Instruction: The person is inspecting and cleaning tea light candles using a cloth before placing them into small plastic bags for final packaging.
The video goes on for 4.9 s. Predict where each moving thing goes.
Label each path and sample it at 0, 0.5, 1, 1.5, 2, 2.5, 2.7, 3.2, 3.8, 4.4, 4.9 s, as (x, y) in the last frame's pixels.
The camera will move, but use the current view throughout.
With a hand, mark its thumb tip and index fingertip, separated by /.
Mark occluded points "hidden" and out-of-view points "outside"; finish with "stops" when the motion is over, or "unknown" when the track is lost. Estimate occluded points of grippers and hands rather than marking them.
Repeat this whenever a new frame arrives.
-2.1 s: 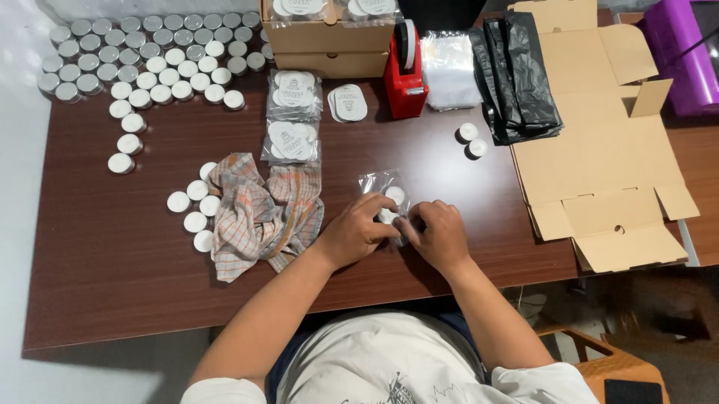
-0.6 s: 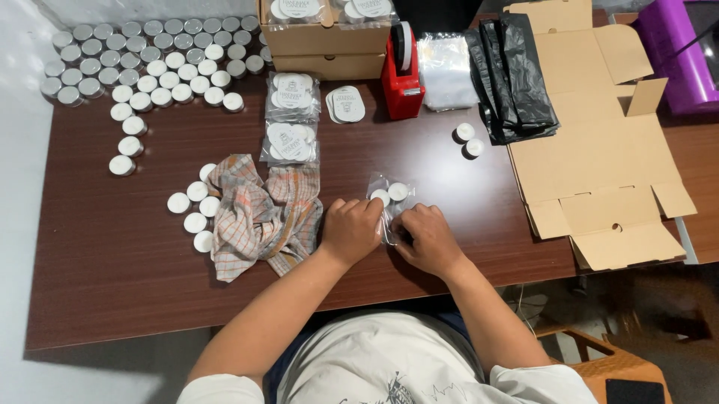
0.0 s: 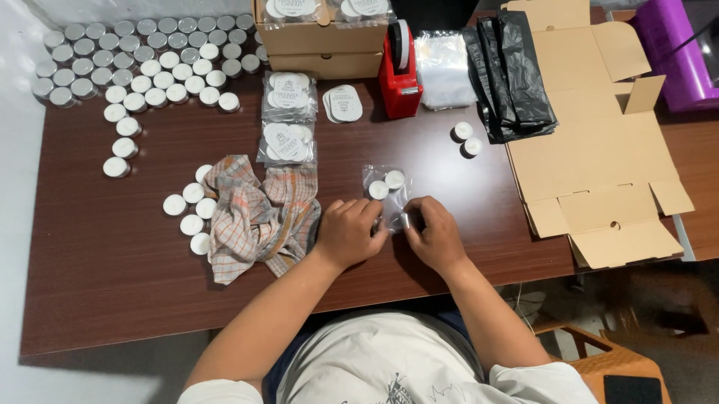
small clear plastic bag: (386, 198) (388, 196) (387, 195) (378, 190) (374, 188) (374, 184) (374, 183) (374, 182) (371, 182) (376, 184) (377, 191)
white tea light candle: (394, 178) (395, 177) (395, 176) (382, 173) (375, 177) (379, 167) (377, 166) (377, 166) (372, 170) (383, 169) (383, 170)
white tea light candle: (379, 190) (379, 186) (378, 186) (370, 189) (368, 196) (365, 182) (365, 180) (365, 181) (364, 188) (364, 169) (364, 170)
white tea light candle: (462, 131) (463, 131) (425, 221) (399, 214) (400, 194) (387, 186) stops
white tea light candle: (472, 146) (472, 146) (472, 146) (472, 146) (472, 146) (472, 146) (466, 144) (415, 206) (381, 203) (367, 187) (366, 188)
left hand: (379, 222)/(377, 218) (384, 222)/(380, 221) (385, 221)/(380, 221) (388, 226)/(385, 223) (392, 229)/(387, 230) (381, 221)/(377, 220) (378, 218)/(376, 217) (378, 216)/(376, 216) (385, 222)/(383, 224) (368, 218)/(366, 216) (363, 215)/(363, 215)
right hand: (407, 220)/(406, 209) (462, 168)/(466, 141) (419, 234)/(426, 218) (401, 223)/(406, 222) (406, 211)/(408, 198) (447, 177)/(449, 151) (451, 172)/(452, 152) (408, 216)/(413, 201) (401, 211)/(408, 211) (393, 222)/(388, 201) (351, 128)/(345, 105)

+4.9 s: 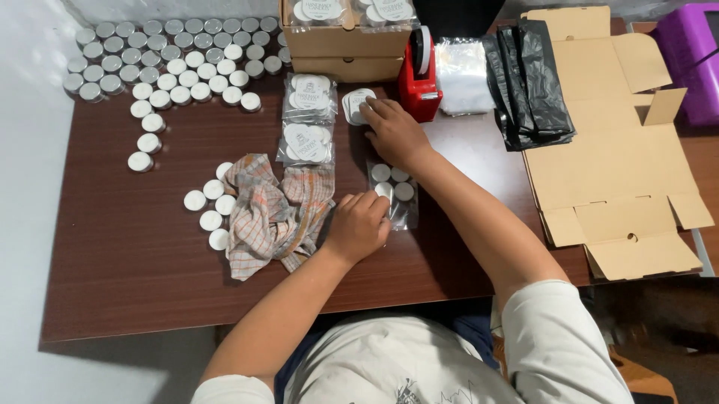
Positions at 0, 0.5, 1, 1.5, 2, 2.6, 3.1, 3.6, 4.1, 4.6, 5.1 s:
small clear plastic bag: (393, 194) (394, 193) (393, 188) (390, 187) (385, 180) (382, 180) (381, 179) (381, 179) (379, 180) (379, 178) (389, 185)
white tea light candle: (400, 174) (400, 174) (401, 172) (399, 172) (392, 166) (388, 164) (387, 163) (385, 164) (386, 165) (386, 165) (399, 170)
white tea light candle: (381, 173) (381, 171) (382, 172) (379, 174) (373, 170) (368, 173) (366, 171) (367, 173) (366, 170) (367, 172) (380, 169)
white printed label card: (361, 107) (367, 104) (402, 227) (399, 204) (393, 189) (384, 180) (386, 179) (387, 180) (389, 185) (390, 183) (421, 200)
right hand: (370, 131)/(364, 109) (371, 123)/(372, 124) (413, 237)/(416, 241) (398, 219)/(408, 227) (403, 208)/(411, 216) (408, 199)/(413, 201) (403, 210)/(416, 219) (398, 195)/(399, 194) (399, 213)/(403, 216) (405, 197)/(408, 201) (436, 200)/(435, 198)

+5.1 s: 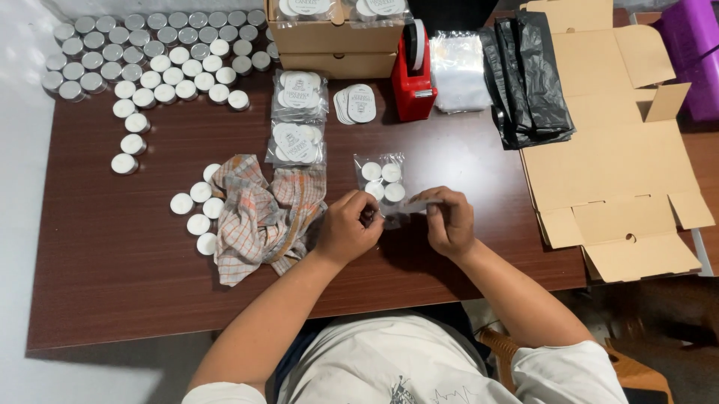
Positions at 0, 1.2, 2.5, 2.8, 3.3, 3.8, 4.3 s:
small clear plastic bag: (381, 187) (376, 183) (365, 179) (364, 180) (371, 183) (378, 184) (380, 184)
white tea light candle: (391, 172) (382, 170) (364, 167) (364, 168) (377, 171) (385, 172) (388, 170)
white tea light candle: (372, 171) (363, 178) (347, 178) (347, 178) (358, 176) (366, 176) (367, 173)
white tea light candle: (394, 192) (392, 188) (378, 180) (378, 183) (389, 186) hidden hidden
white printed label card: (413, 205) (393, 206) (389, 200) (392, 210) (380, 198) (384, 190) (381, 184)
left hand: (373, 212)/(375, 211) (383, 217)/(381, 216) (379, 212)/(377, 213) (377, 214)/(378, 213) (379, 217)/(377, 217) (383, 225)/(383, 223) (382, 224)/(382, 223)
right hand: (429, 203)/(428, 201) (393, 214)/(397, 220) (393, 219)/(395, 221) (393, 229)/(397, 235) (383, 223)/(392, 232) (392, 208)/(397, 203) (399, 206)/(399, 200)

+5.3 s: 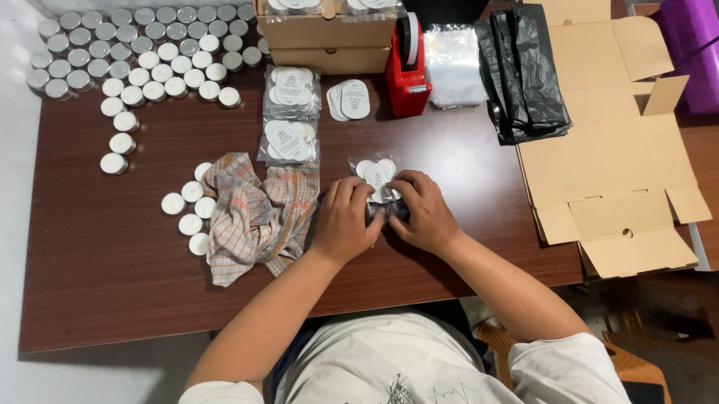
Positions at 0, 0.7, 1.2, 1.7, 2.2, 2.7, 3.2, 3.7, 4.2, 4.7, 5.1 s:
small clear plastic bag: (376, 186) (377, 190) (383, 196) (377, 215) (385, 219) (389, 212) (385, 212) (392, 218) (387, 223) (391, 228) (392, 227)
white tea light candle: (385, 167) (386, 168) hidden hidden hidden hidden hidden (404, 230) (397, 232) stops
white tea light candle: (365, 169) (365, 169) hidden hidden hidden hidden hidden (384, 235) stops
left hand: (379, 212)/(372, 192) (360, 229)/(367, 222) (370, 206)/(371, 206) (358, 200)/(357, 202) (379, 207)/(378, 199) (374, 198)/(372, 196) (370, 194)/(369, 190) (360, 197)/(366, 190) (358, 202)/(364, 195) (372, 222)/(372, 221) (388, 243)/(374, 223)
right hand: (391, 211)/(387, 184) (411, 221)/(395, 203) (417, 203)/(408, 203) (392, 218)/(387, 207) (406, 208)/(411, 172) (415, 195)/(408, 187) (412, 196)/(412, 187) (411, 195)/(409, 188) (403, 205)/(402, 200) (409, 211)/(407, 207) (411, 213)/(408, 209)

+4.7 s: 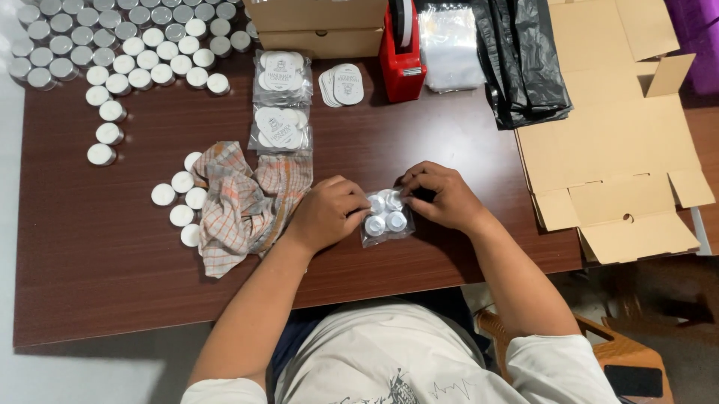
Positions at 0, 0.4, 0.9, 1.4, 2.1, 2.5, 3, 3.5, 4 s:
small clear plastic bag: (386, 215) (387, 215) (386, 212) (385, 208) (385, 208) (383, 202) (375, 195) (381, 197) (389, 204)
white tea light candle: (375, 226) (376, 226) (373, 221) (373, 218) (372, 218) (372, 212) (368, 208) (369, 209) (374, 214)
white tea light candle: (393, 202) (394, 203) (392, 199) (392, 196) (392, 195) (389, 189) (388, 186) (386, 183) (399, 192)
left hand: (367, 210)/(367, 209) (384, 231)/(369, 211) (383, 228)/(378, 209) (381, 226)/(377, 209) (379, 226)/(375, 207) (380, 220)/(375, 202) (373, 214)/(368, 196) (380, 216)/(368, 198) (384, 221)/(377, 189)
right hand: (404, 198)/(403, 194) (406, 200)/(403, 196) (406, 204)/(402, 199) (431, 68)/(430, 55) (415, 76)/(411, 83) (413, 95)/(415, 101) (376, 191)/(387, 192) (388, 199)/(412, 206) (404, 206)/(419, 193)

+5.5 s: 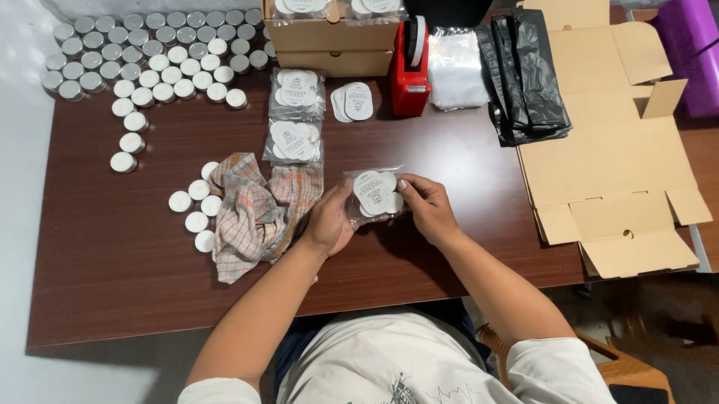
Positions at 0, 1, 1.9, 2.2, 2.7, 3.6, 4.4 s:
white printed label card: (374, 193) (379, 198) (381, 200) (382, 202) (378, 210) (379, 190) (380, 188)
left hand: (351, 175)/(373, 176) (363, 208)/(365, 173) (369, 192)/(368, 171) (377, 203)/(370, 170) (382, 203)/(368, 172) (371, 189)/(365, 173) (367, 193)/(364, 169)
right hand: (399, 178)/(387, 176) (395, 186)/(387, 173) (377, 226)/(384, 174) (371, 227)/(389, 179) (386, 208)/(388, 199) (393, 192)/(391, 181) (396, 188)/(387, 182)

